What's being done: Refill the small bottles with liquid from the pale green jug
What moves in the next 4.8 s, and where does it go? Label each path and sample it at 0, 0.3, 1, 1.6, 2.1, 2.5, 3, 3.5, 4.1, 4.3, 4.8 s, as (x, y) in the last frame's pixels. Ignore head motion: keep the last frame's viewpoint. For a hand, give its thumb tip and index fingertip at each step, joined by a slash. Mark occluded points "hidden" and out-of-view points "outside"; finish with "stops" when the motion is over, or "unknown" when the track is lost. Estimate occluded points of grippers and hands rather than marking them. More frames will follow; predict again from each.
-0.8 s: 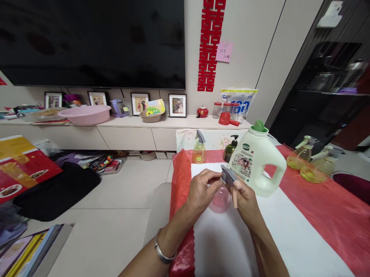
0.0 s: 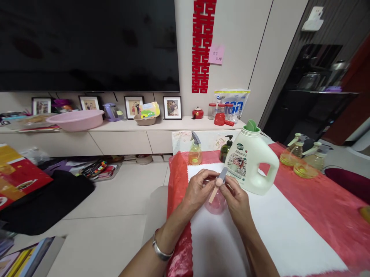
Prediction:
left hand: (221, 179)/(221, 176) (218, 180)/(220, 178) (220, 181)/(217, 176) (216, 179)/(219, 178) (214, 179)/(218, 177) (228, 185)/(221, 174) (227, 184)/(218, 176) (223, 185)/(220, 178) (216, 180)/(224, 179) (213, 180)/(214, 173) (223, 187)/(217, 178)
right hand: (220, 183)/(218, 176) (222, 184)/(218, 177) (221, 184)/(219, 184) (219, 184)/(218, 187) (218, 184)/(219, 180) (221, 187)/(223, 182) (220, 189)/(222, 182) (226, 187)/(220, 178) (220, 185)/(219, 177) stops

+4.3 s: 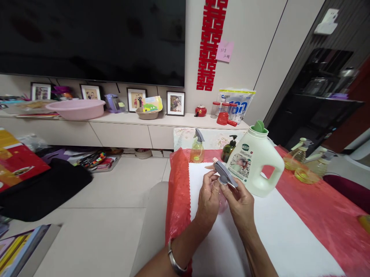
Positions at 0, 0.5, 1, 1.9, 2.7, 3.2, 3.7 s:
left hand: (217, 179)/(218, 172) (228, 187)/(221, 177) (228, 185)/(220, 178) (222, 180)/(220, 174) (219, 179)/(217, 176) (216, 178)/(217, 176) (208, 184)/(214, 183)
right hand: (222, 185)/(225, 176) (219, 184)/(225, 175) (218, 187)/(222, 178) (223, 186)/(221, 177) (223, 186)/(220, 178) (220, 186)/(220, 180) (212, 200)/(225, 183)

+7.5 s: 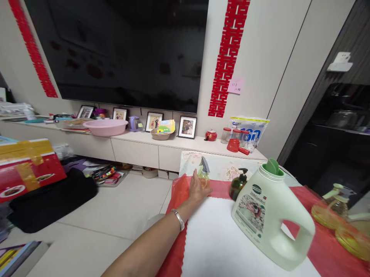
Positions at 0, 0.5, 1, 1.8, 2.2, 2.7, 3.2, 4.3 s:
small yellow-green bottle: (202, 178) (213, 201) (222, 224) stops
grey spray head with green trigger: (205, 165) (209, 176) (229, 202) (227, 203) (226, 204) (221, 203) (222, 205) (230, 208)
left hand: (211, 189)/(201, 172) (222, 210)/(208, 194) (228, 237)/(217, 212) (229, 236)/(217, 212) (229, 238)/(217, 214) (229, 235)/(219, 209) (228, 238)/(224, 220) (231, 239)/(218, 214)

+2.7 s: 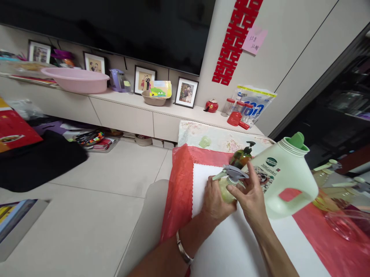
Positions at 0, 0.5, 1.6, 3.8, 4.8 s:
grey spray head with green trigger: (234, 173) (235, 176) (243, 178) hidden (245, 232)
left hand: (233, 199)/(226, 178) (232, 201)/(231, 187) (235, 202)/(225, 182) (233, 200)/(223, 179) (229, 197)/(220, 178)

